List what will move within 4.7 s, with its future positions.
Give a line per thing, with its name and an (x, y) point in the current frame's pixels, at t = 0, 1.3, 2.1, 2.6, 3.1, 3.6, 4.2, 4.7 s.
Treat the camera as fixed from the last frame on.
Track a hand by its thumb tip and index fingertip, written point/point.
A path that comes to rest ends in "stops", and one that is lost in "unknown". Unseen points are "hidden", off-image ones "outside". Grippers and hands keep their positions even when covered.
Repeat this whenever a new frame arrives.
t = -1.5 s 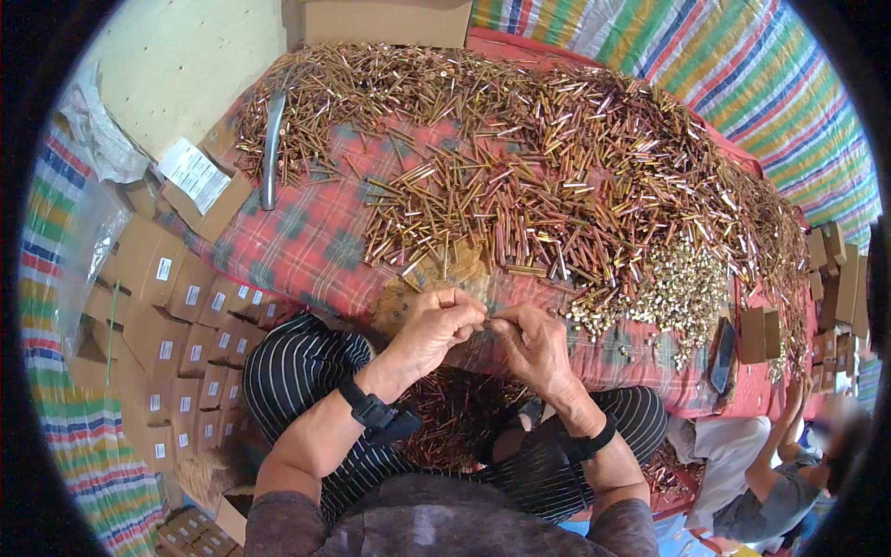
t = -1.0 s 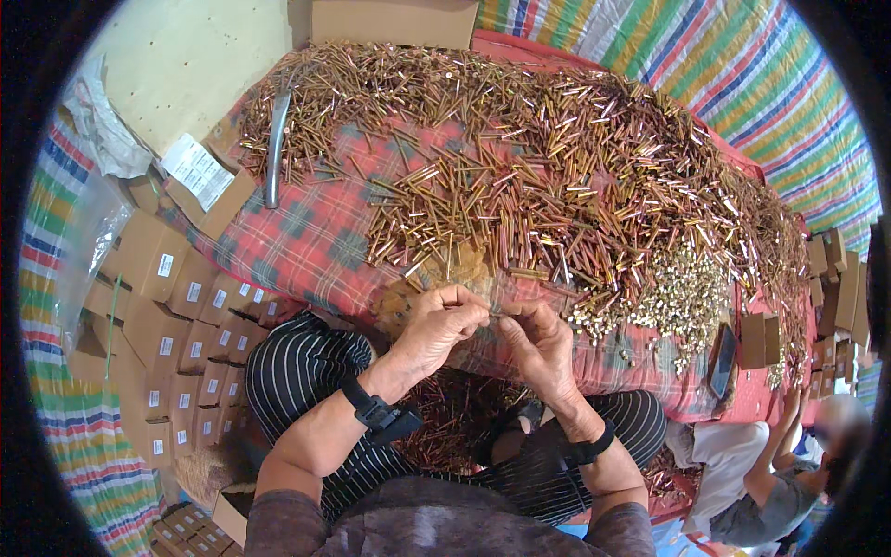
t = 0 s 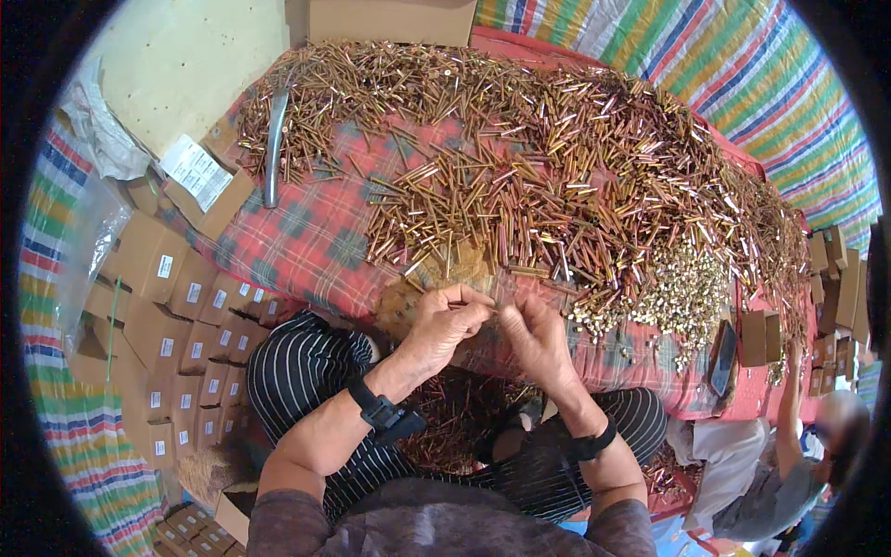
long brass screw: hidden (462, 288) (497, 313) (497, 309) (494, 314) (496, 308) (495, 311) (496, 317)
left hand: (486, 309)/(485, 305) (460, 297)/(458, 288) (490, 314)/(496, 312) (488, 308)/(497, 305) (487, 311)/(485, 311) (486, 306)/(485, 305) (485, 307)/(485, 307) (491, 318)/(489, 318)
right hand: (503, 309)/(508, 320) (513, 309)/(516, 297) (510, 324)/(509, 311) (543, 308)/(549, 301) (501, 322)/(501, 313) (507, 313)/(506, 311) (504, 316)/(503, 309) (502, 317)/(507, 324)

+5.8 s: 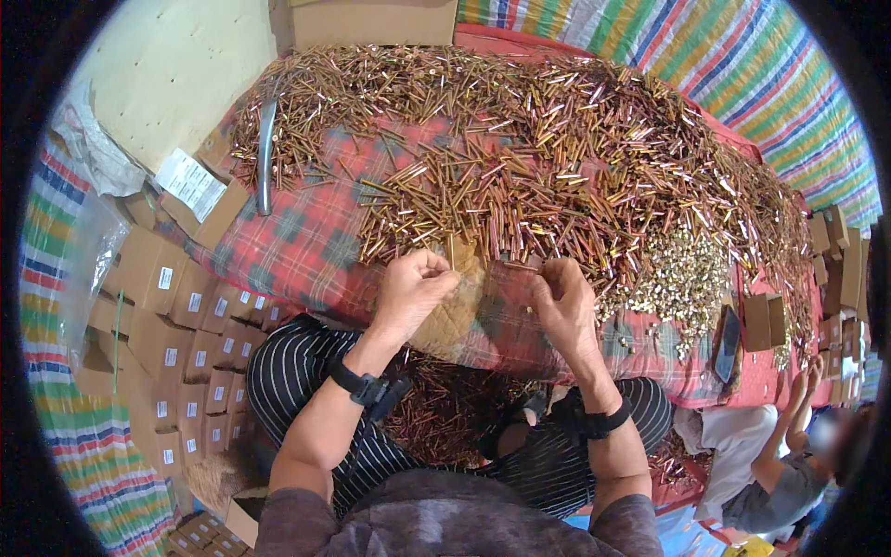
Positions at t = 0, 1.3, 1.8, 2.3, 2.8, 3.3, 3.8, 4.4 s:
long brass screw: (451, 253) (492, 293) (493, 303) (495, 302) hidden hidden hidden hidden
long brass screw: hidden hidden hidden hidden hidden (477, 272) (457, 270) (495, 304)
copper-coloured metal sleeve: hidden hidden hidden hidden hidden (509, 279) (493, 297) hidden
left hand: (456, 274)/(449, 272) (481, 293)/(486, 291) (482, 302)/(484, 304) (488, 309)/(488, 308) (445, 273)/(446, 266) (477, 283)/(472, 275) (457, 262)/(452, 259) (483, 295)/(486, 298)
right hand: (538, 281)/(545, 271) (523, 310)/(523, 300) (504, 310)/(502, 298) (504, 299)/(513, 313) (532, 270)/(533, 263) (523, 294)/(523, 280) (510, 312)/(512, 300) (499, 314)/(505, 298)

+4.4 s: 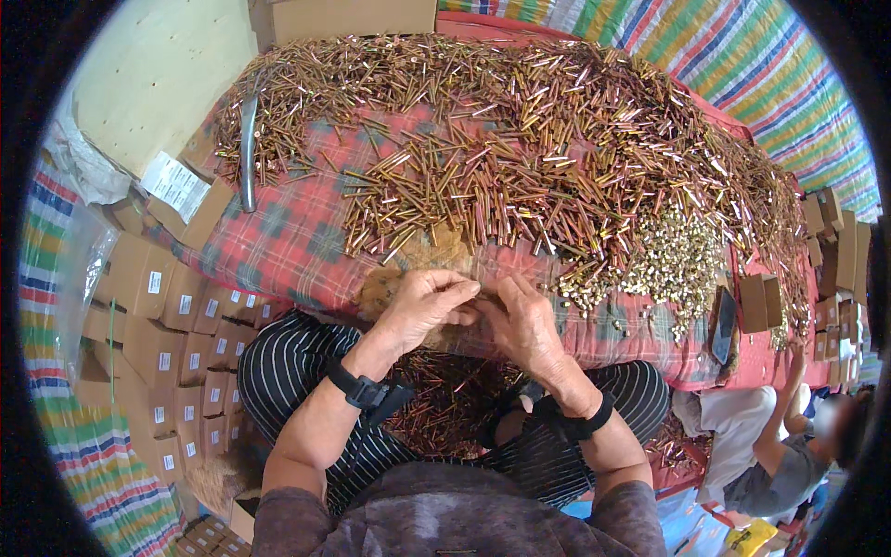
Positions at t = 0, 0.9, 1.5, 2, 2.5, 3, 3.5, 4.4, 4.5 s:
left hand: (469, 283)/(473, 285) (468, 281)/(472, 278) (471, 284)/(475, 284) (473, 293)/(476, 289) (475, 295)/(476, 291) (483, 300)/(477, 298) (484, 302)/(480, 297) (450, 247)/(438, 245) (438, 236)/(426, 233)
right hand: (487, 301)/(491, 285) (512, 277)/(512, 271) (497, 287)/(497, 277) (495, 290)/(497, 292) (495, 284)/(505, 301) (500, 281)/(511, 313) (497, 283)/(505, 302) (511, 267)/(519, 269) (496, 267)/(504, 261)

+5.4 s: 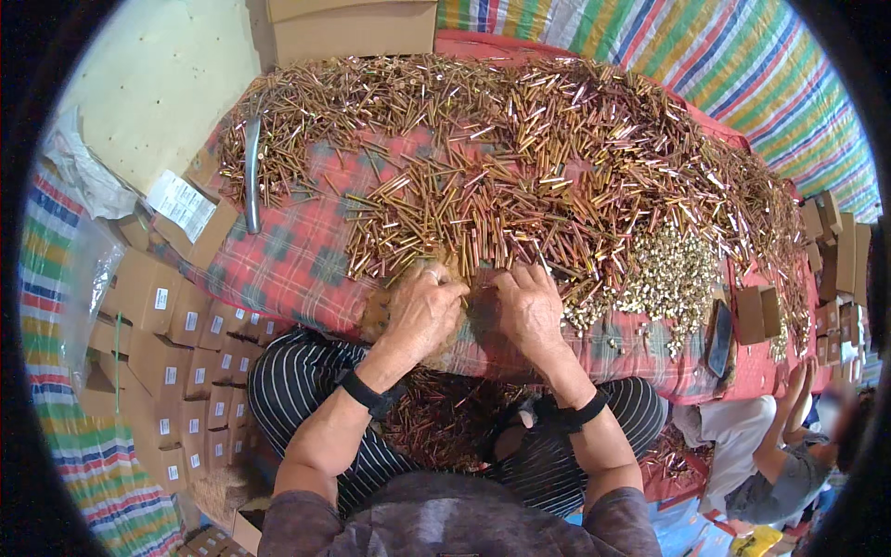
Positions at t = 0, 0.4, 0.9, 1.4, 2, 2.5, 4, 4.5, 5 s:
long brass screw: (454, 283) (478, 290) (483, 297) (490, 301) (497, 299) (499, 287) (517, 304) (522, 314) (516, 317)
left hand: (455, 300)/(463, 284) (474, 299)/(478, 287) (472, 305)/(482, 295) (482, 312)/(492, 299) (490, 308)/(496, 298) (495, 290)/(500, 287) (508, 303)/(511, 302) (510, 311)/(513, 311) (507, 310)/(503, 311)
right hand: (511, 299)/(502, 284) (512, 304)/(501, 289) (509, 307)/(500, 291) (518, 287)/(529, 267) (518, 292)/(527, 281) (561, 313)/(566, 302) (535, 308)/(527, 301) (533, 322)/(529, 311) (523, 326)/(525, 316)

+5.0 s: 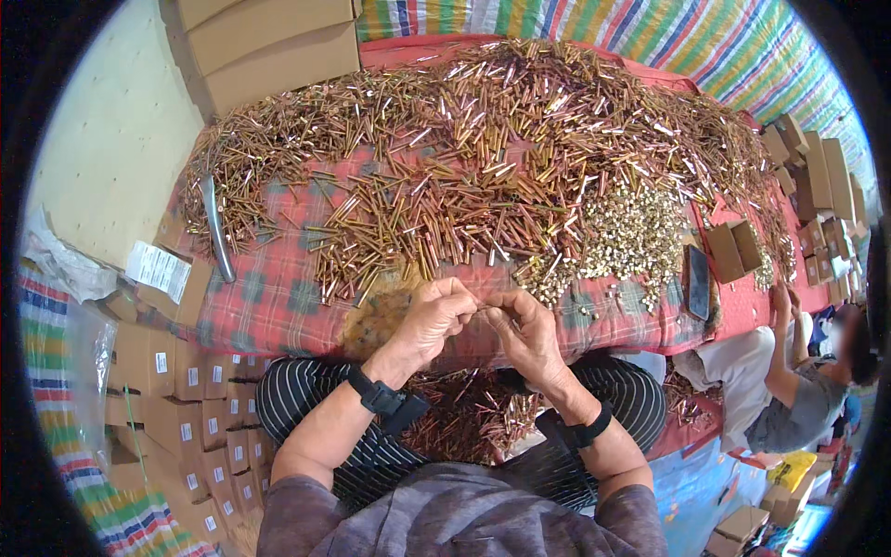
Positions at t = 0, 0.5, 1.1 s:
long brass screw: (482, 306) (471, 312) (462, 317)
right hand: (490, 314)/(490, 304) (483, 316)/(480, 305) (469, 312)/(481, 312)

